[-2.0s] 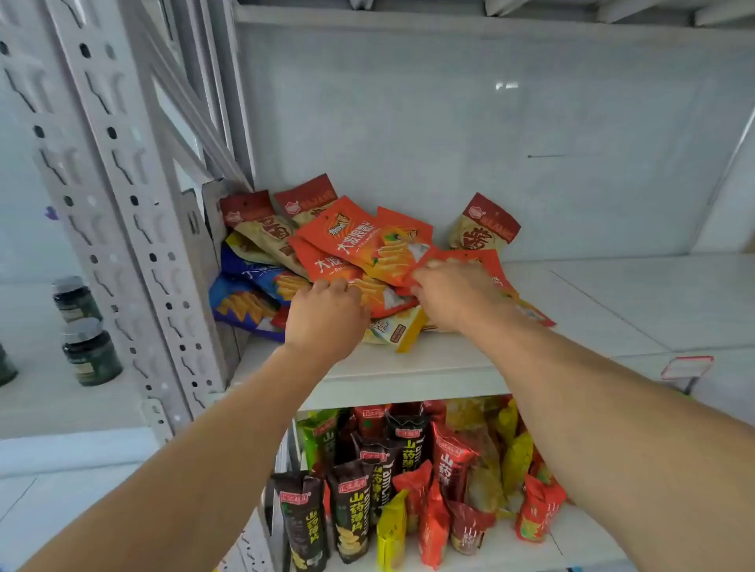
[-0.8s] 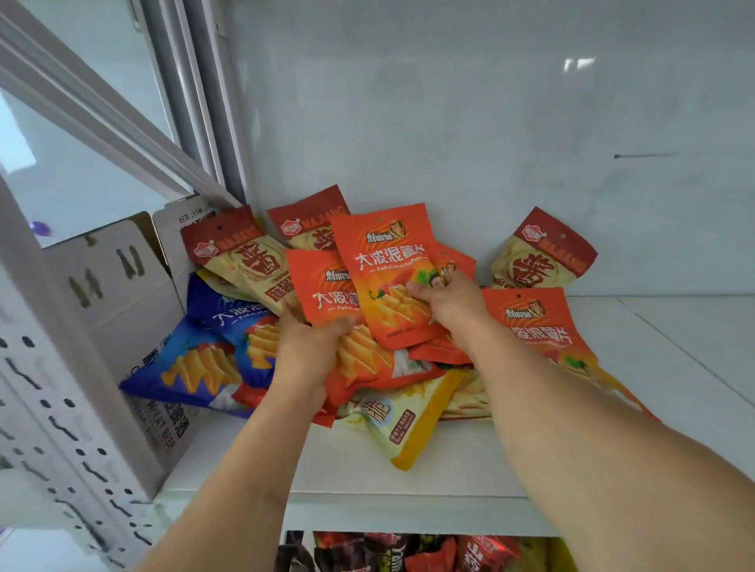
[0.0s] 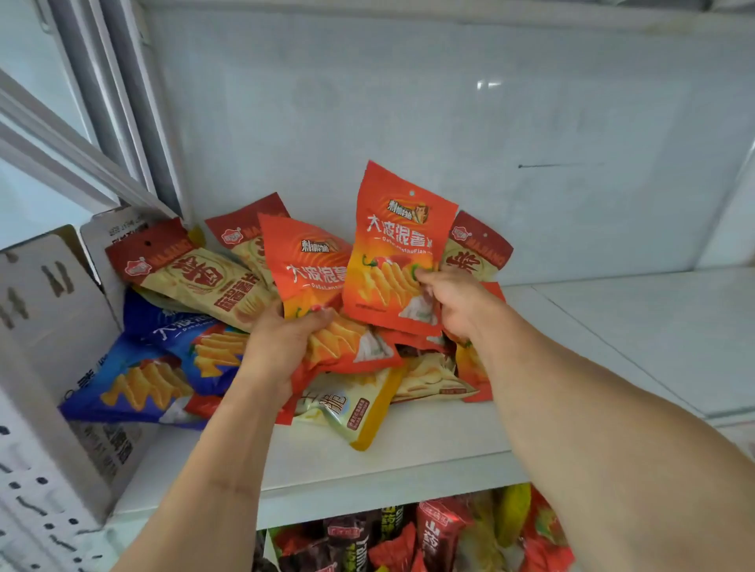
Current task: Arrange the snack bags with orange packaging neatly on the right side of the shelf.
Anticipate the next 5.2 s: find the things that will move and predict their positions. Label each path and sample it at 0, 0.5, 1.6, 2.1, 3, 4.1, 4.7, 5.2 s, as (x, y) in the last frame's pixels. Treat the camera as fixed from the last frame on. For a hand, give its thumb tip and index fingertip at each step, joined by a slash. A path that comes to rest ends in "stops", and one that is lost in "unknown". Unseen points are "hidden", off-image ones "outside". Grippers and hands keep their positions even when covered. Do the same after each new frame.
orange chip bag: (398, 250) (414, 245) outside outside outside (748, 242) stops
orange chip bag: (321, 297) (347, 324) (752, 363) outside outside (752, 264) outside outside
left hand: (337, 315)/(322, 296) (341, 326)/(343, 319) outside/(741, 369) outside outside outside/(737, 265) (747, 288)/(722, 287) (713, 319)/(690, 323)
right hand: (410, 275)/(408, 275) (422, 273)/(422, 278) outside outside outside outside outside (724, 305)/(702, 305)

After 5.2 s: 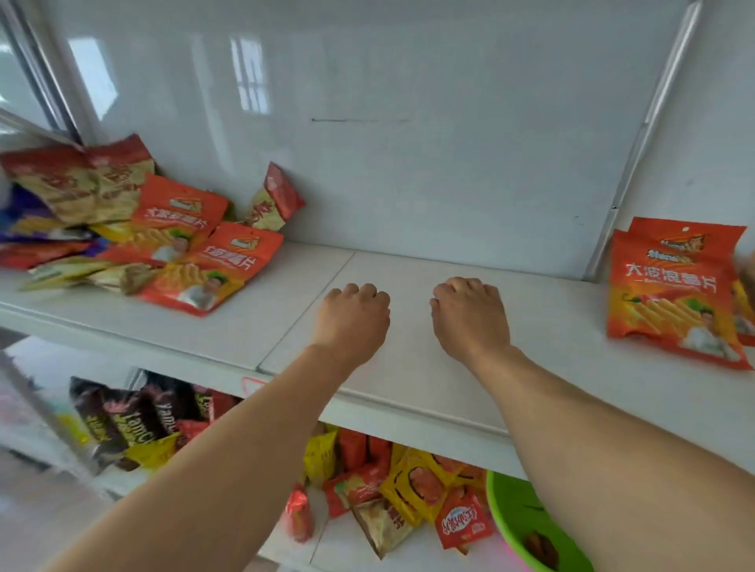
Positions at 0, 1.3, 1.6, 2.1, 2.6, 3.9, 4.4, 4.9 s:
orange chip bag: (215, 268) (219, 269) (221, 274) (248, 261) (323, 276) (730, 347) (737, 332) (731, 329)
orange chip bag: (169, 221) (166, 218) (163, 220) (151, 209) (195, 257) (556, 331) (647, 336) (695, 345)
left hand: (383, 303)/(375, 305) (163, 233)/(124, 232) (159, 237)/(137, 228) (148, 226)/(155, 218) (176, 267)/(206, 267) (549, 347)/(549, 342) (633, 347)/(618, 348) (665, 349)/(646, 344)
right hand: (439, 299)/(439, 298) (205, 260)/(236, 258) (182, 262)/(219, 265) (219, 259)/(233, 258) (304, 279)/(307, 285) (707, 350)/(720, 352) (724, 328)/(728, 332) outside/(732, 326)

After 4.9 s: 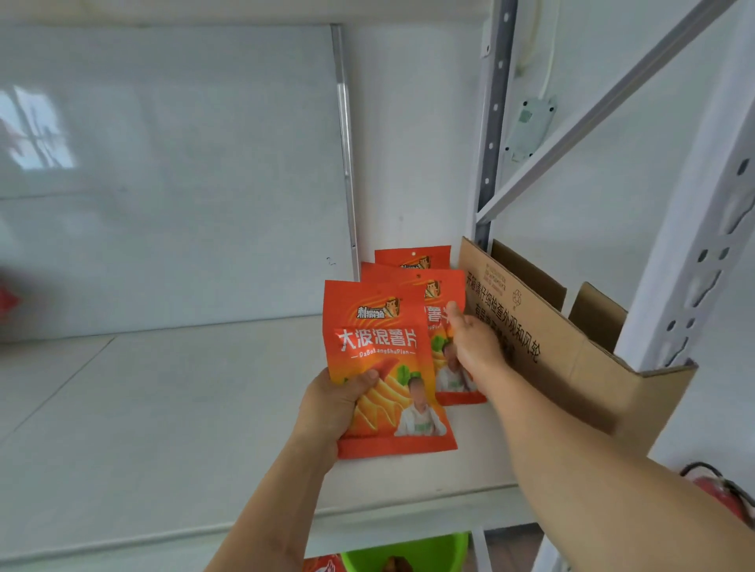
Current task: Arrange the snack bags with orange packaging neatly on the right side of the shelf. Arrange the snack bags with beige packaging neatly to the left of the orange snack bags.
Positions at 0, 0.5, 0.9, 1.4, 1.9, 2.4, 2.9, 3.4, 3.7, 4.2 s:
orange chip bag: (439, 335) (428, 292) stops
orange chip bag: (385, 368) (419, 359) (426, 349) (425, 348) (437, 350) stops
left hand: (377, 374)/(371, 370) (408, 361)/(387, 348) (419, 352)/(382, 337) (342, 366)/(331, 357) (115, 422)/(113, 427) outside outside outside outside outside
right hand: (450, 299)/(437, 333) (434, 307)/(435, 308) (433, 307)/(444, 307) (386, 334)/(388, 330) (188, 397)/(192, 399) outside outside outside outside outside

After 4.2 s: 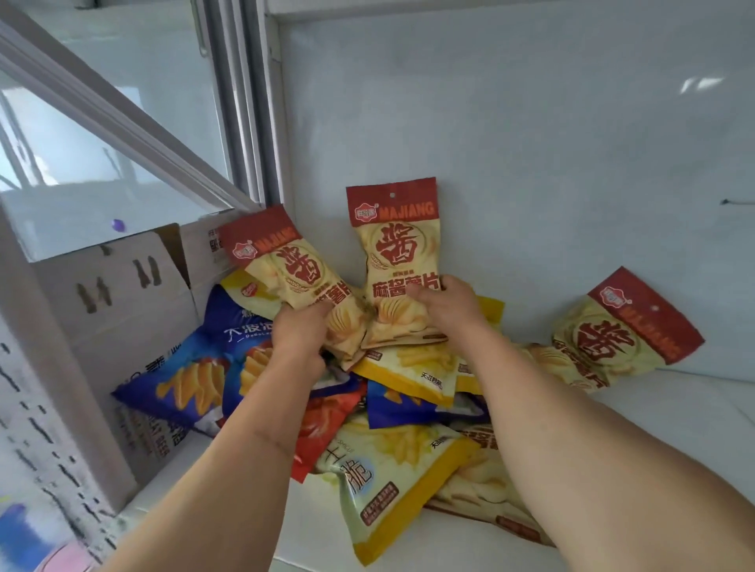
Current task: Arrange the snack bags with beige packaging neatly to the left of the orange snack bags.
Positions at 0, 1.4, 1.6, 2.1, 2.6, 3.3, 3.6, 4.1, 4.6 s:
beige chip bag with red top: (399, 259) outside outside outside outside outside stops
beige chip bag with red top: (300, 278) outside outside outside outside outside outside outside outside
left hand: (330, 299)/(323, 295) outside outside outside outside outside outside outside outside
right hand: (404, 285)/(410, 286) outside outside outside outside outside outside outside outside

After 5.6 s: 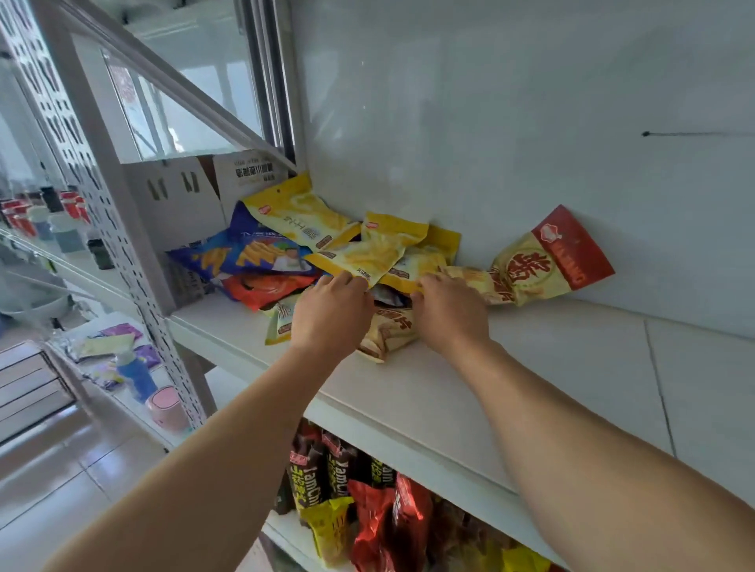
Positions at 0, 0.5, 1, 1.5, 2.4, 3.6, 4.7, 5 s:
beige chip bag with red top: (531, 267) (531, 267) (521, 271) (550, 269) (645, 318) outside outside outside
beige chip bag with red top: (387, 330) (387, 330) (398, 332) (407, 337) (436, 368) outside outside outside
left hand: (364, 291)/(359, 295) (417, 299)/(411, 295) (413, 325)/(399, 287) (423, 326)/(427, 321) (441, 386)/(440, 378) outside outside outside
right hand: (419, 290)/(419, 285) (487, 277)/(545, 294) (493, 291)/(548, 299) (531, 291)/(524, 298) (638, 326)/(614, 350) outside outside outside

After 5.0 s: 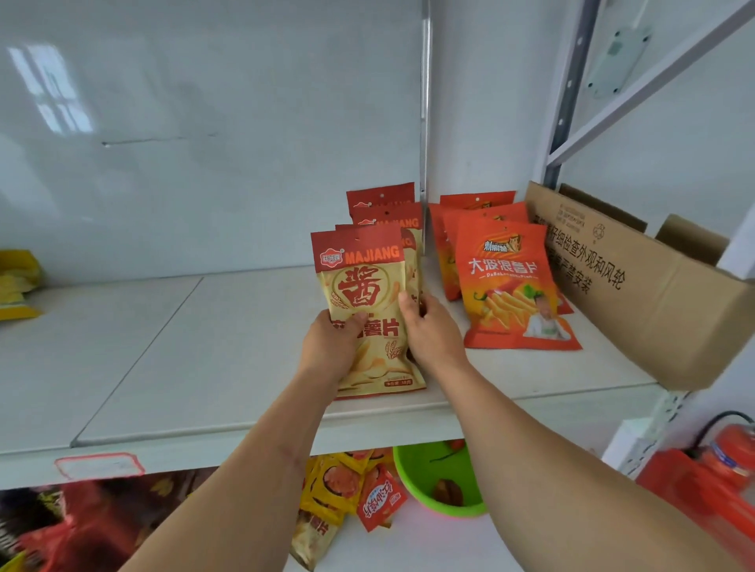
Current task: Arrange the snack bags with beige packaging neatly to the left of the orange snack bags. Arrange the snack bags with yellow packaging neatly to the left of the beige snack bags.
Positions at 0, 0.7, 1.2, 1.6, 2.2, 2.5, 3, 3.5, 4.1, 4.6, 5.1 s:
beige chip bag with red top: (368, 310) (378, 297) (389, 301) stops
yellow snack bag: outside outside outside outside outside outside outside outside outside (107, 300) (190, 287)
yellow snack bag: (15, 285) (15, 285) (15, 285) (15, 285) (15, 285) (15, 285) (11, 301) (8, 281) (90, 279) (214, 279) (285, 266)
left hand: (358, 307)/(356, 312) (373, 293)/(348, 294) (227, 341)/(227, 339) outside outside outside outside outside outside (86, 306)/(101, 303) (172, 284)/(183, 284)
right hand: (403, 290)/(404, 299) (403, 285)/(419, 287) (289, 316)/(293, 310) (70, 372)/(81, 368) outside outside outside/(32, 288) outside/(9, 283) (75, 273)/(94, 278) (206, 272)/(220, 278) (281, 255)/(294, 263)

